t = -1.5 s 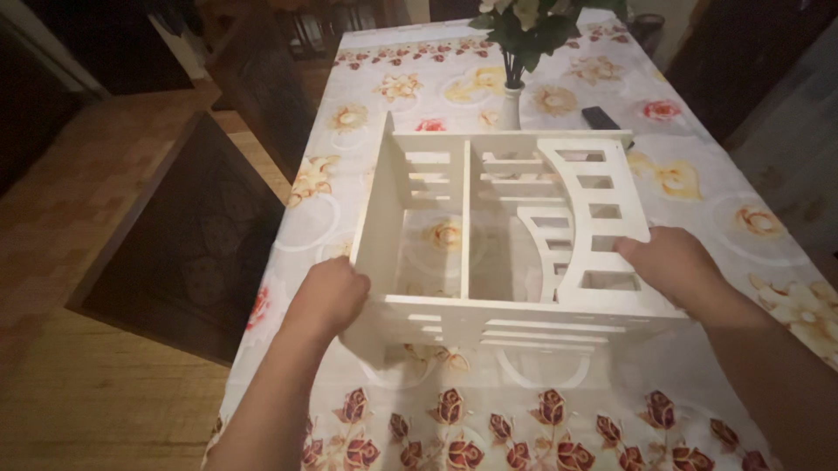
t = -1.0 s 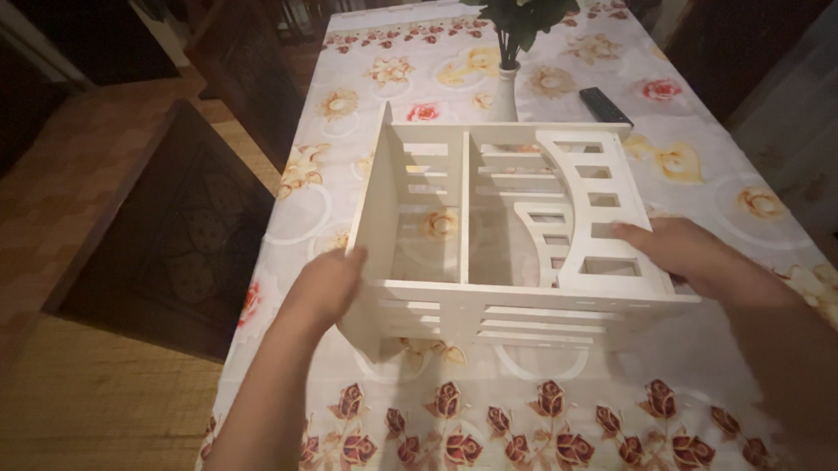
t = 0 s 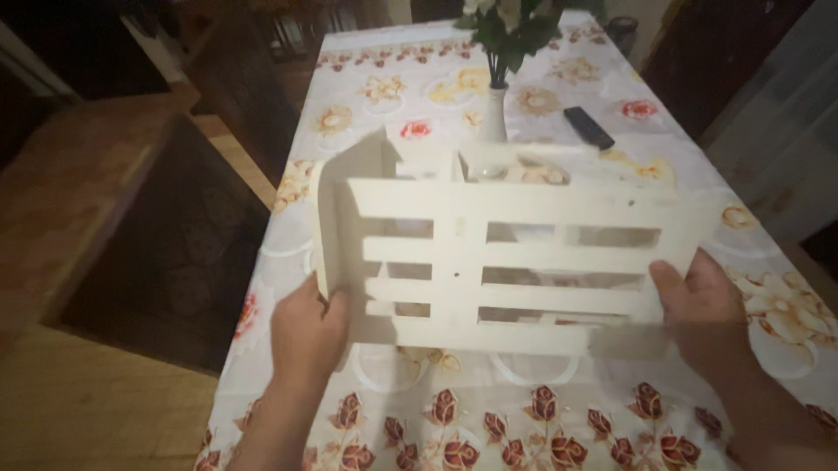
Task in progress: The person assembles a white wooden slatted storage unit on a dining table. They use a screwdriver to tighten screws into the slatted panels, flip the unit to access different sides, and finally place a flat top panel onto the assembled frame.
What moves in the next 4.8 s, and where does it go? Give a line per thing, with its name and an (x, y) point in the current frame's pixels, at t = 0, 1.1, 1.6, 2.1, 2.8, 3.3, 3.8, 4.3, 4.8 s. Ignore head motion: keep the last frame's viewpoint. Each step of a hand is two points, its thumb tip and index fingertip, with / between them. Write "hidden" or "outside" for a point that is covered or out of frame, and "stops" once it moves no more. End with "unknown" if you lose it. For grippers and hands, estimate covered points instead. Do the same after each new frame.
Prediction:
white slatted storage unit: (511, 255) (495, 211) (496, 208) (482, 209) (493, 225) (459, 217) stops
screwdriver with stars-and-stripes handle: hidden hidden hidden (278, 432) (106, 200) outside (461, 61) (454, 74) (457, 84)
left hand: (341, 290)/(338, 279) (347, 147)/(344, 149) (347, 149)/(340, 162) (274, 373)/(252, 366) (168, 210)/(162, 216) (453, 56)/(443, 41) (450, 158)/(453, 145) (451, 169)/(454, 156) (448, 173)/(454, 166)
right hand: (661, 266)/(657, 266) (627, 157)/(625, 180) (633, 150)/(628, 171) (532, 157)/(566, 143) (451, 188)/(474, 162) (425, 18)/outside (457, 23)/outside (457, 35)/(462, 12) outside/(472, 22)

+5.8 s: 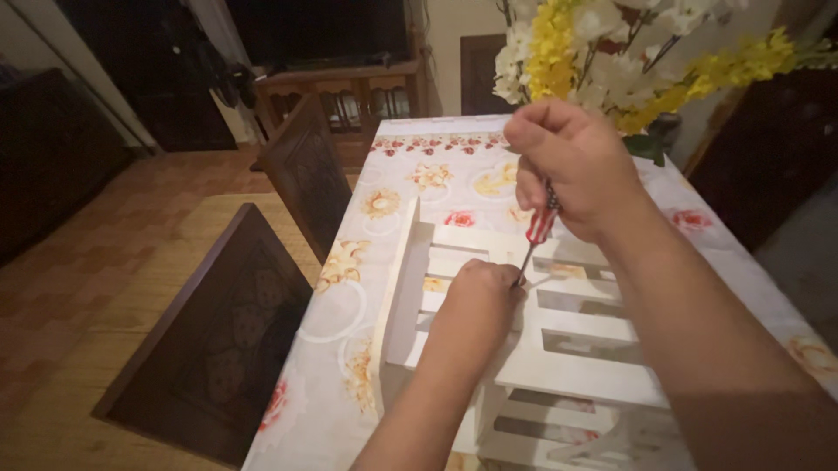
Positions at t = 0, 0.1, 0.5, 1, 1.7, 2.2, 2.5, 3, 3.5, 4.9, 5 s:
screwdriver with stars-and-stripes handle: (540, 226) (537, 224) (545, 225) (550, 230) (581, 218) (574, 216) (576, 220) (547, 222) (522, 207) (526, 232) (523, 230)
left hand: (519, 294)/(515, 286) (523, 290)/(519, 287) (523, 294)/(520, 287) (524, 289)/(521, 284) (531, 288)/(532, 282) (528, 284)/(528, 281) (525, 284)/(526, 281) (524, 279)/(518, 279) stops
right hand: (515, 129)/(510, 138) (508, 133)/(502, 144) (528, 179)/(560, 177) (547, 200)/(529, 169) (615, 189)/(576, 187) (583, 189)/(601, 170) (622, 196)/(575, 184) (540, 172)/(565, 170) (514, 203)/(506, 156) (549, 205)/(497, 199) (549, 197)/(495, 184)

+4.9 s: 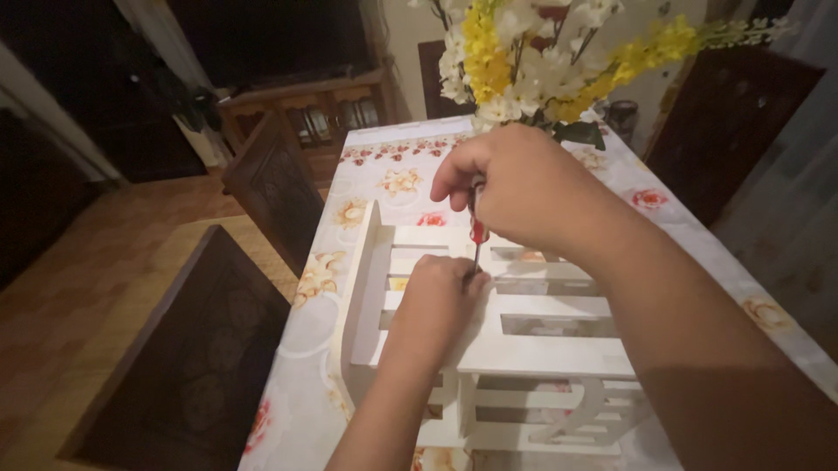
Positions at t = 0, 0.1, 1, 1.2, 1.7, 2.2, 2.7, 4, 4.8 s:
screwdriver with stars-and-stripes handle: (478, 229) (475, 227) (468, 218) (479, 211) (471, 219) (480, 215) stops
right hand: (491, 202)/(442, 200) (489, 194)/(439, 186) (472, 197)/(444, 164) (463, 180)/(491, 149) (462, 203)/(438, 156) (463, 185)/(505, 156) (451, 181)/(497, 158) (482, 203)/(472, 169) (461, 191)/(499, 166)

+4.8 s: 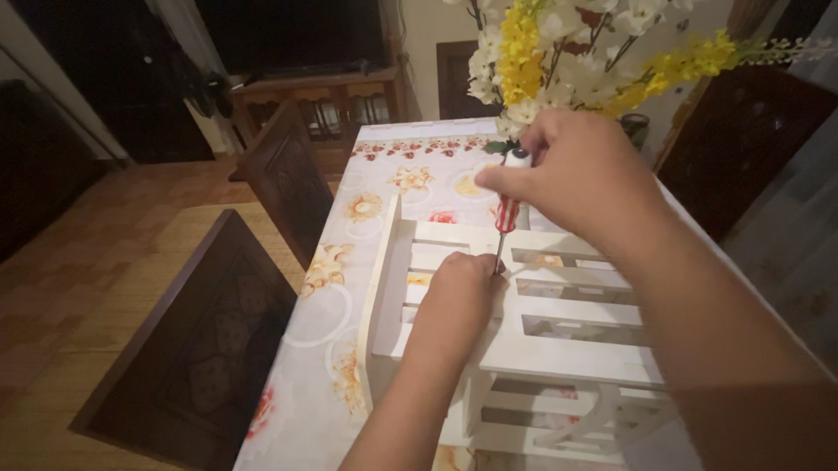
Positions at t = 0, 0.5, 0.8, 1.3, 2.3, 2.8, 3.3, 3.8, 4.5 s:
screwdriver with stars-and-stripes handle: (507, 213) (503, 212) (496, 225) (495, 217) (510, 213) (507, 213) (510, 213) (524, 213) (706, 277)
left hand: (495, 278)/(496, 269) (498, 280)/(497, 270) (497, 280)/(498, 269) (501, 282)/(500, 271) (499, 282)/(501, 270) (500, 282)/(498, 272) (503, 282)/(499, 272) (502, 281)/(499, 274) (678, 361)/(678, 348)
right hand: (493, 185)/(531, 163) (505, 206)/(490, 168) (469, 199)/(512, 176) (488, 199)/(495, 160) (481, 170)/(541, 181) (503, 192)/(517, 157) (511, 203)/(494, 148) (507, 181)/(560, 185) (739, 240)/(722, 198)

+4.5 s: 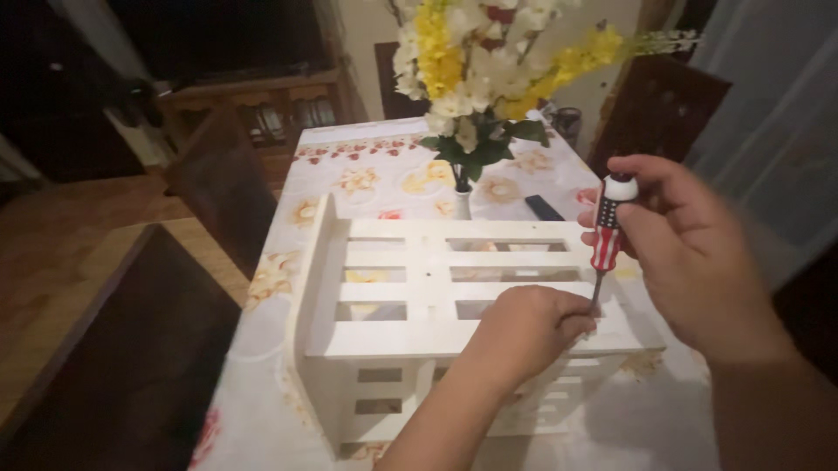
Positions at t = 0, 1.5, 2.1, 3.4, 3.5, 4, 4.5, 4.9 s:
screwdriver with stars-and-stripes handle: (606, 246) (619, 271) (623, 253) (608, 292) (606, 314) (612, 280) (603, 288) (614, 282)
left hand: (591, 326)/(592, 314) (593, 332)/(586, 321) (593, 338)/(584, 325) (600, 345)/(588, 328) (597, 340)/(588, 327) (595, 341)/(583, 332) (591, 336)/(581, 329) (591, 338)/(586, 326)
right hand: (627, 209)/(612, 170) (624, 214)/(654, 202) (634, 252)/(604, 205) (653, 286)/(579, 217) (642, 293)/(572, 216) (639, 252)/(626, 221) (607, 242)/(605, 209) (634, 260)/(589, 241)

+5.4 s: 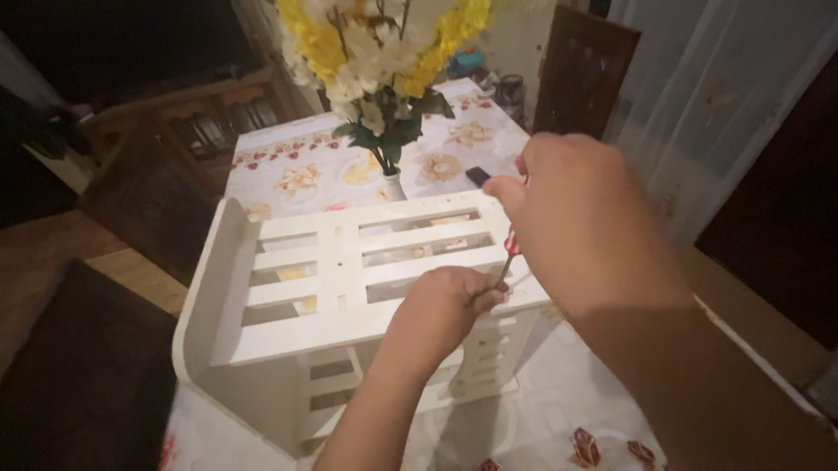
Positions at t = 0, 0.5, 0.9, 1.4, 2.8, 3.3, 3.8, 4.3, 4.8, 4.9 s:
screwdriver with stars-and-stripes handle: (512, 243) (501, 239) (505, 288) (511, 215) (499, 240) (506, 246) (504, 241) (505, 237) (512, 243) (513, 243)
left hand: (502, 301)/(500, 291) (506, 305)/(498, 298) (511, 317)/(501, 311) (495, 290)/(486, 283) (503, 309)/(497, 302) stops
right hand: (500, 196)/(534, 192) (488, 190)/(484, 158) (496, 161)/(522, 225) (466, 193)/(508, 173) (498, 223)/(476, 181) (522, 214)/(462, 214) (503, 218)/(472, 190) (494, 198)/(509, 176) (557, 205)/(484, 202) (559, 203)/(487, 198)

